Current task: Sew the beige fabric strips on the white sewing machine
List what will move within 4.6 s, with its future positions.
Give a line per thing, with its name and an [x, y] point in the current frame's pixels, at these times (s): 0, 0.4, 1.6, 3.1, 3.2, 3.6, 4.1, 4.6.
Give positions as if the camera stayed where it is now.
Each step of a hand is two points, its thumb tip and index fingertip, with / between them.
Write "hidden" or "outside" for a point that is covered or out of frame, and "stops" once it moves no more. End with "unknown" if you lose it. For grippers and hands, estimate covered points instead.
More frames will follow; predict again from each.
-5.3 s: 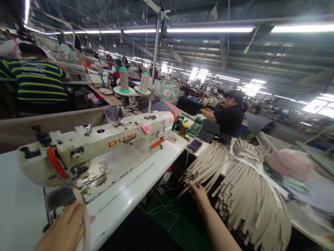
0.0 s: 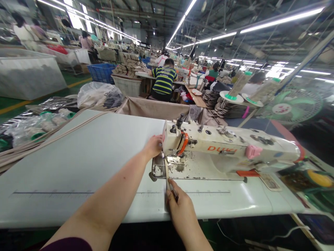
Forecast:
beige fabric strip: hidden [163, 149] [110, 150] outside outside outside outside [49, 139]
beige fabric strip: [167, 176] [167, 175] [151, 159] hidden hidden hidden [164, 158] [166, 168]
small metal thread snips: [174, 192] [175, 190] [147, 175] hidden hidden hidden [168, 188] [168, 191]
right hand: [170, 189]/[168, 178] [171, 187]/[169, 177] [146, 168]/[142, 176] unknown

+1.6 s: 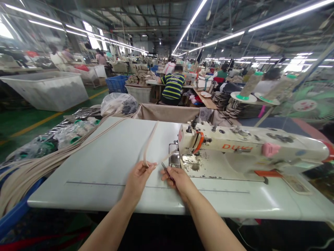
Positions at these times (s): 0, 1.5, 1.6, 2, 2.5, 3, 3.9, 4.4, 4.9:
beige fabric strip: [147, 145] [33, 167] [34, 170] [44, 163] [57, 155] [98, 140] stops
beige fabric strip: [170, 158] hidden hidden hidden [180, 158] [182, 167] [186, 187] [183, 175] [182, 168]
small metal thread snips: [167, 172] hidden hidden hidden [186, 186] [185, 188] [201, 185] stops
left hand: [155, 166]/[152, 166] outside outside unknown

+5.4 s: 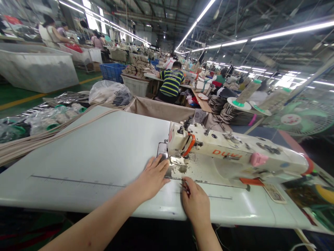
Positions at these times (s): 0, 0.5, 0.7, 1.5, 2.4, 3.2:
beige fabric strip: [170, 160] [166, 149] [165, 145] [160, 131] [152, 138] [154, 150]
left hand: [169, 178]/[171, 163] [168, 174]/[171, 162] [167, 174]/[170, 162] [168, 153]/[169, 151] [163, 165]/[164, 166] [167, 180]/[171, 170]

